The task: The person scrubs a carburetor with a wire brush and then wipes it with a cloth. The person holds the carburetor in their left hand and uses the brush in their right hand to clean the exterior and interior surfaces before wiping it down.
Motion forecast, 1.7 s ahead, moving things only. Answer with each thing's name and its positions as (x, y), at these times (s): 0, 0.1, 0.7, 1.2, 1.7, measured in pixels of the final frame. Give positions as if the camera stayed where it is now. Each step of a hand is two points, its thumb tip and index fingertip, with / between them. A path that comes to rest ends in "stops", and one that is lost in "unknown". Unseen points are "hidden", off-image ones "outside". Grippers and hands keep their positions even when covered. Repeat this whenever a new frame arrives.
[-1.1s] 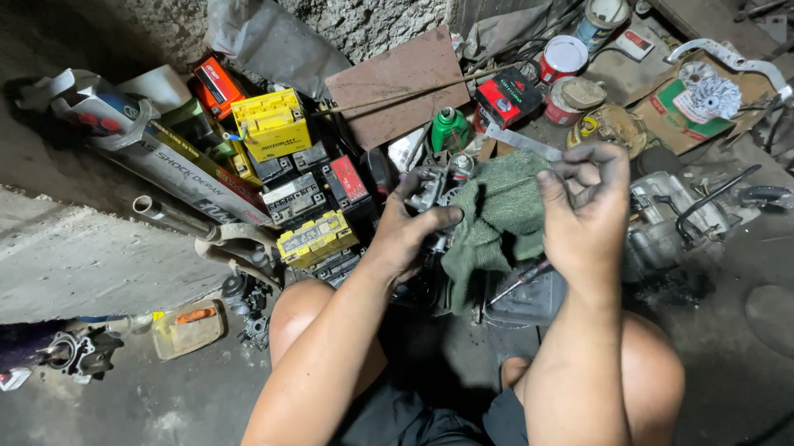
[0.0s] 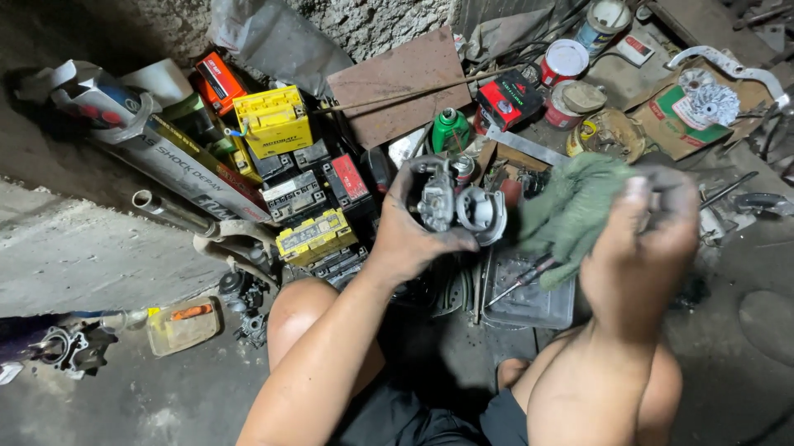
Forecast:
green cloth: (573, 211) (546, 205) (500, 225) (507, 234) (491, 225)
left hand: (473, 248)/(444, 166) (481, 255)/(450, 172) (488, 268)/(456, 175) (490, 276)/(467, 182) (463, 255)/(454, 173)
right hand: (635, 191)/(631, 176) (575, 203)/(578, 185) (481, 244)/(485, 195) (493, 267)/(490, 214) (473, 257)/(484, 206)

